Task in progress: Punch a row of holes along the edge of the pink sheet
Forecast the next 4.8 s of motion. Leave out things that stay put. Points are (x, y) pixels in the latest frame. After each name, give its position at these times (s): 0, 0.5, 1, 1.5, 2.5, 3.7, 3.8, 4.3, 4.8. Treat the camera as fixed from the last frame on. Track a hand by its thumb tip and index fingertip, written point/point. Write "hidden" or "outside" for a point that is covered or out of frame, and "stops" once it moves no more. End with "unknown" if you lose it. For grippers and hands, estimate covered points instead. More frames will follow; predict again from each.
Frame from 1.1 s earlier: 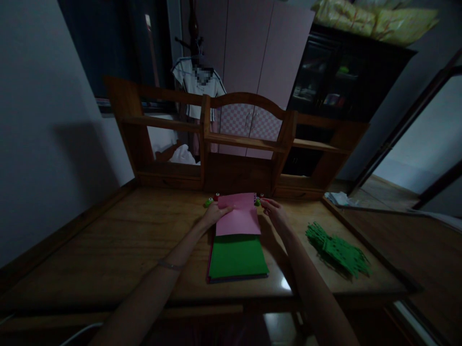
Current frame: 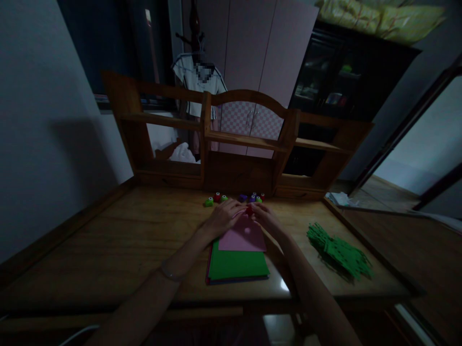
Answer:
red craft hole punch: (249, 210) (249, 213) (248, 209) (249, 209) (248, 210) (259, 203) (260, 203) (249, 207) (248, 208)
left hand: (243, 214)/(249, 208) (243, 215)/(245, 213) (242, 212)/(244, 211) (243, 213)/(245, 211) (243, 215)/(244, 213) (227, 200)/(232, 194) (228, 200)/(232, 195) (244, 212)/(248, 208) (244, 212)/(247, 209)
right hand: (254, 206)/(250, 206) (253, 206)/(250, 211) (251, 210)/(248, 210) (253, 207)/(249, 212) (251, 208)/(248, 214) (262, 200)/(257, 211) (262, 200)/(256, 210) (253, 205)/(247, 211) (252, 205)/(246, 214)

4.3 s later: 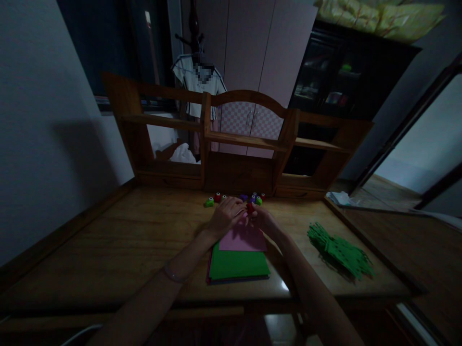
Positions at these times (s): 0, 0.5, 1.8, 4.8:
pink paper sheet: (243, 234) (243, 234) (242, 230) (236, 224)
red craft hole punch: (250, 207) (249, 208) (259, 203) hidden
left hand: (245, 212)/(248, 207) (245, 212)/(248, 209) (222, 199)/(222, 200) (230, 199)/(229, 198)
right hand: (254, 204)/(248, 211) (253, 205)/(246, 213) (263, 199)/(257, 209) (268, 199)/(260, 202)

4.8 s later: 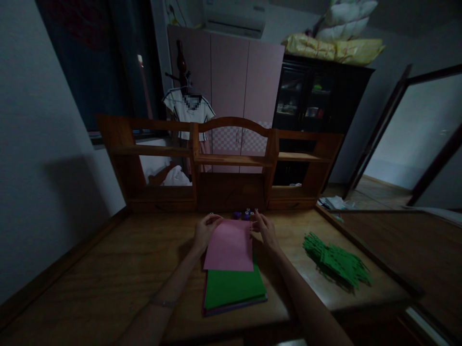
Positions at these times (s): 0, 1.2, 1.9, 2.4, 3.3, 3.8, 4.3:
pink paper sheet: (230, 245) (230, 255) (229, 254) (261, 207) (253, 205) (250, 210) (250, 212)
lime green craft hole punch: hidden (204, 224) (221, 215) (228, 222) (224, 219) (228, 225) (228, 223)
left hand: (222, 220)/(221, 219) (209, 227)/(205, 219) (222, 219)/(222, 208) (230, 227)/(230, 220) (229, 225)/(228, 217) (232, 233)/(230, 222) (232, 233)/(229, 223)
right hand: (259, 215)/(252, 219) (244, 229)/(243, 231) (245, 228)/(245, 229) (254, 221)/(255, 219) (250, 222)/(250, 226) (248, 224)/(252, 234) (248, 224)/(251, 233)

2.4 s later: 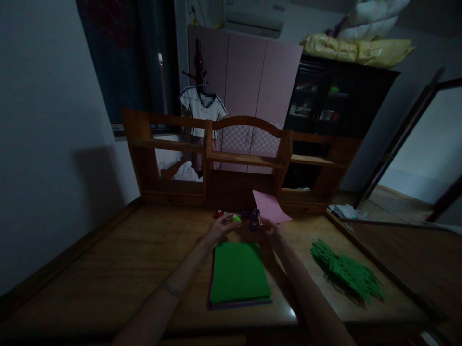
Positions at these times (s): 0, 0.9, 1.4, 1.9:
pink paper sheet: (270, 208) (262, 205) (259, 210) (259, 212)
right hand: (262, 221)/(263, 219) (258, 222)/(258, 225) (256, 224)/(259, 233) (256, 223)/(258, 233)

